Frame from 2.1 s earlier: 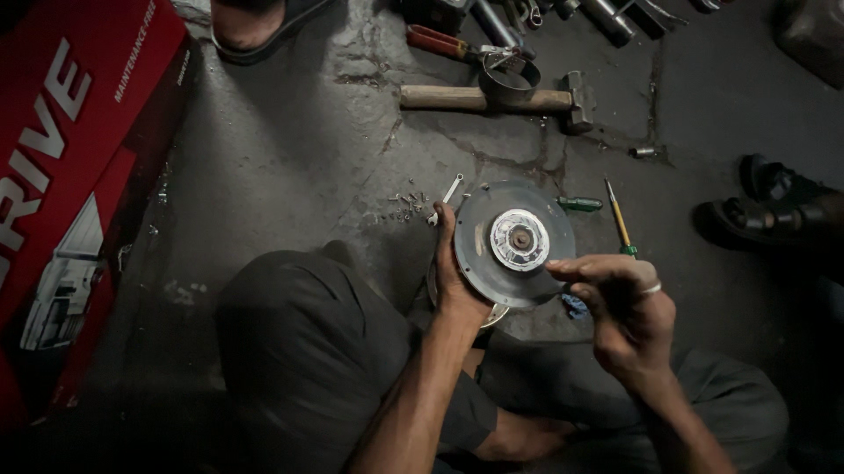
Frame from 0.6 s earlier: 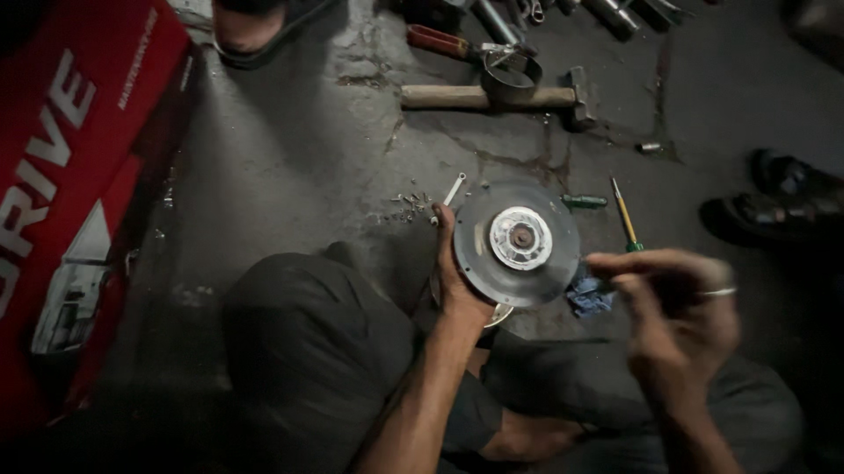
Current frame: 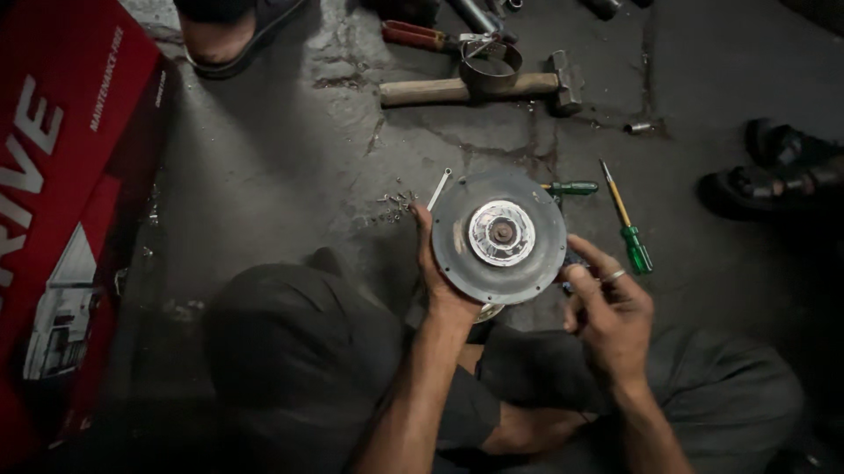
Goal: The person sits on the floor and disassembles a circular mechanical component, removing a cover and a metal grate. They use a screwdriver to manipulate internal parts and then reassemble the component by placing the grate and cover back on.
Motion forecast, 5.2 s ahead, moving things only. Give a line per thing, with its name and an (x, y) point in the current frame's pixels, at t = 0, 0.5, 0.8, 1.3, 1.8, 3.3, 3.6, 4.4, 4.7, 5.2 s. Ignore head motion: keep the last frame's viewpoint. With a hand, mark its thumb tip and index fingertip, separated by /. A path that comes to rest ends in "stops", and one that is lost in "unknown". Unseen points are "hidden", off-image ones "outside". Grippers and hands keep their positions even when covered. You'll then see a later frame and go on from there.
grey metal disc body with silver hub: (500, 237) (498, 236) (504, 236) (506, 236) (505, 236) (499, 230) (503, 229) (510, 224) (498, 242) (479, 251)
small green tester screwdriver: (600, 274) (610, 277) (614, 278) (561, 285) hidden hidden hidden hidden (521, 217) hidden
left hand: (416, 211)/(475, 191) (418, 209)/(479, 192) (428, 208)/(475, 190) (431, 207)/(472, 189) (458, 233)/(450, 190) (431, 212)/(485, 217) (453, 235)/(447, 207) (436, 213)/(479, 204) (435, 203)/(481, 185) (446, 203)/(489, 194)
right hand: (576, 274)/(573, 244) (557, 291)/(569, 249) (590, 285)/(610, 237) (538, 289)/(558, 271) (495, 310)/(483, 282) (461, 267)/(475, 226) (448, 262)/(459, 216) (466, 259)/(466, 209) (511, 211)/(522, 174) (478, 205)/(489, 179)

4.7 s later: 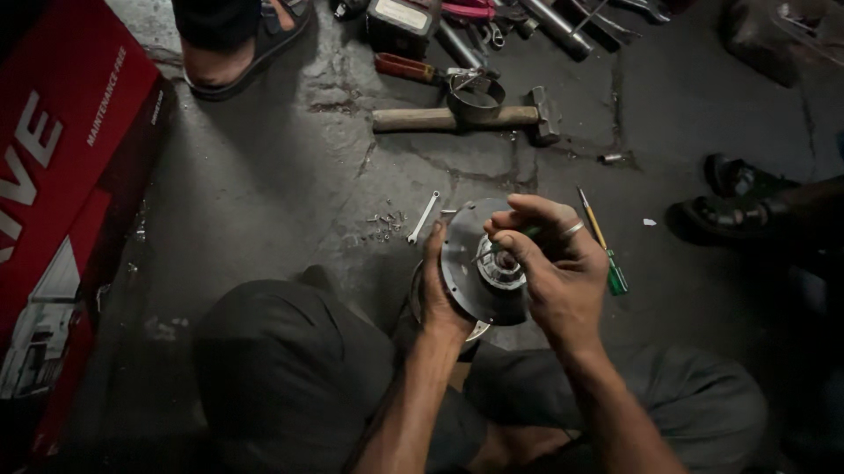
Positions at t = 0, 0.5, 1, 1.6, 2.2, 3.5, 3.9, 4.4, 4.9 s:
grey metal disc body with silver hub: (491, 263) (473, 272) (516, 255) (498, 253) (501, 261) (507, 269) (503, 270) stops
small green tester screwdriver: (514, 240) hidden hidden hidden (602, 241) (587, 232) (587, 231) hidden hidden
left hand: (431, 225)/(474, 209) (441, 225)/(481, 217) (495, 261)/(488, 250) (450, 239)/(482, 225) (435, 228)/(479, 215) (443, 231)/(484, 217) (440, 231)/(481, 217) (438, 231)/(477, 220) (442, 235)/(484, 226)
right hand: (504, 234)/(514, 199) (473, 228)/(484, 204) (452, 266)/(442, 232) (480, 249)/(484, 212) (611, 231)/(626, 205) (596, 218)/(607, 191) (584, 222)/(591, 192) (564, 249)/(556, 212) (557, 250)/(560, 218)

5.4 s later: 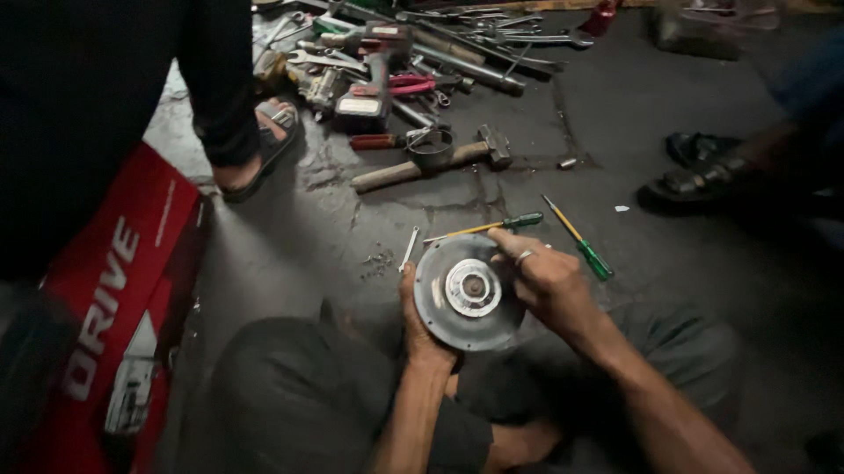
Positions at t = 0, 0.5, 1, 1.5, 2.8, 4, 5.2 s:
grey metal disc body with silver hub: (471, 291) (480, 298) (420, 275) (327, 257) (326, 249) (325, 248) (338, 252)
round chrome grate cover: (451, 328) (451, 328) (451, 328) (451, 328) (465, 263) (451, 284) (517, 238)
small green tester screwdriver: hidden hidden (545, 196) (482, 255) hidden (465, 225) (465, 225)
left hand: (403, 267)/(452, 250) (414, 281)/(450, 256) (357, 272)/(389, 251) (245, 257)/(279, 232) (249, 261)/(280, 237) (249, 261)/(283, 234) (262, 265)/(295, 238)
right hand: (510, 268)/(496, 234) (508, 263)/(502, 229) (537, 186)/(543, 157) (489, 279)/(491, 253) (472, 265)/(467, 242) (485, 276)/(483, 254) (583, 223)/(529, 241)

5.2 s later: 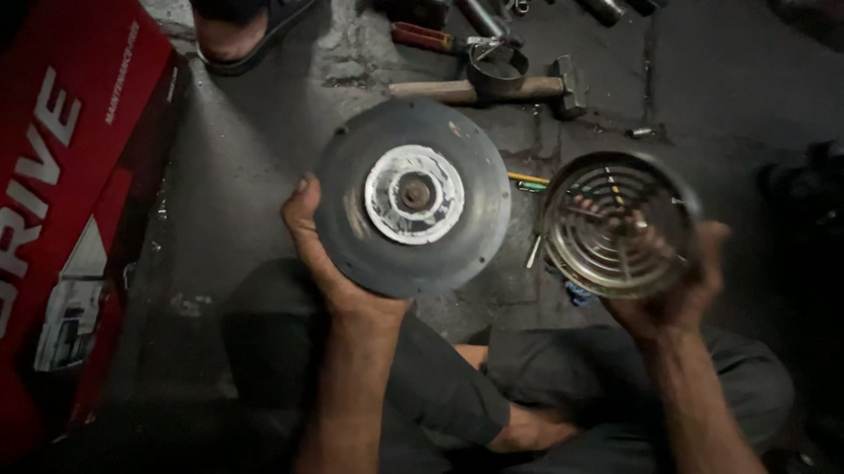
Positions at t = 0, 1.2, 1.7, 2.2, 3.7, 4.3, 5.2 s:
grey metal disc body with silver hub: (413, 196) (480, 244) (481, 260) (488, 258) (501, 254) (469, 262) (464, 261)
round chrome grate cover: (620, 225) (573, 278) (490, 258) (497, 259) (512, 253) (473, 261) (461, 259)
left hand: (304, 192)/(352, 160) (387, 202)/(444, 175) (397, 203)/(474, 191) (397, 203)/(456, 182) (451, 209)/(488, 195) (470, 219)/(486, 214) (455, 218)/(462, 223)
right hand: (708, 228)/(619, 228) (543, 394)/(610, 238) (442, 342)/(504, 248) (445, 343)/(509, 252) (480, 329)/(526, 236) (450, 298)/(506, 215) (435, 301)/(492, 219)

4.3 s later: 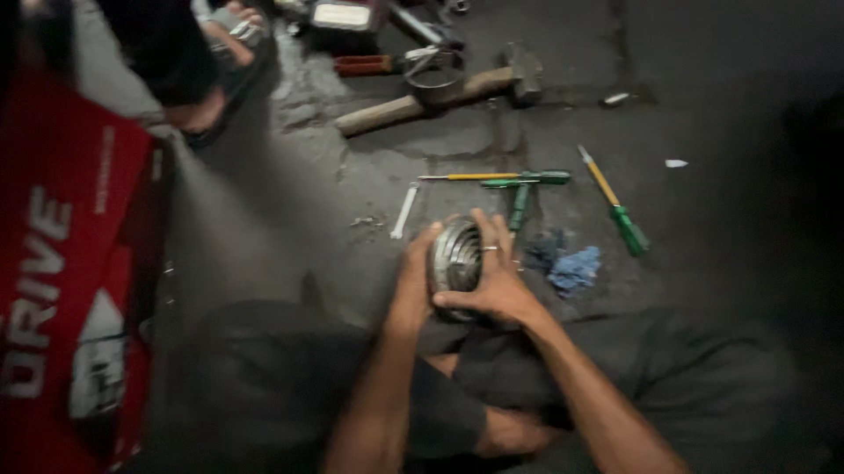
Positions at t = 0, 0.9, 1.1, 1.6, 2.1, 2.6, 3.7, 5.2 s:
left hand: (437, 225)/(461, 215) (431, 225)/(444, 228) (435, 228)/(441, 231) (434, 228)/(440, 232) (403, 221)/(419, 226) (414, 226)/(417, 229) (442, 242)/(432, 226) (455, 242)/(440, 230)
right hand: (440, 306)/(482, 211) (425, 312)/(469, 218) (418, 314)/(463, 221) (420, 319)/(459, 226) (480, 246)/(475, 234) (488, 248)/(484, 243) (495, 240)/(492, 238) (557, 150)/(527, 153)

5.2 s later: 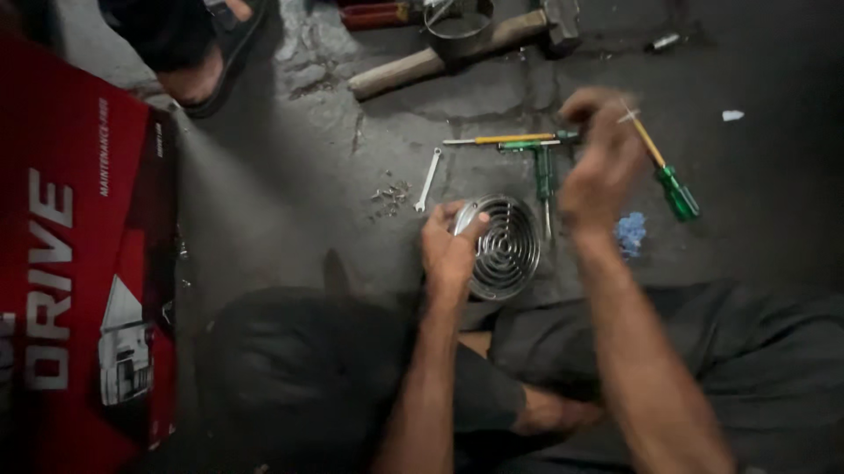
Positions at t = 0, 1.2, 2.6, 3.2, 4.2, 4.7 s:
grey metal disc body with silver hub: (496, 248) (498, 248) (483, 210) (484, 210) (499, 230) (490, 226)
round chrome grate cover: (500, 246) (502, 249) (483, 206) (485, 206) (502, 229) (492, 223)
left hand: (482, 217)/(465, 204) (511, 224)/(494, 209) (429, 207)/(437, 203) (444, 213)/(443, 194) (480, 215)/(474, 188) (462, 206)/(461, 186)
right hand: (610, 107)/(569, 112) (539, 152)/(530, 189) (517, 174)/(502, 165) (518, 179)/(509, 166) (525, 173)/(520, 171) (539, 166)/(521, 142)

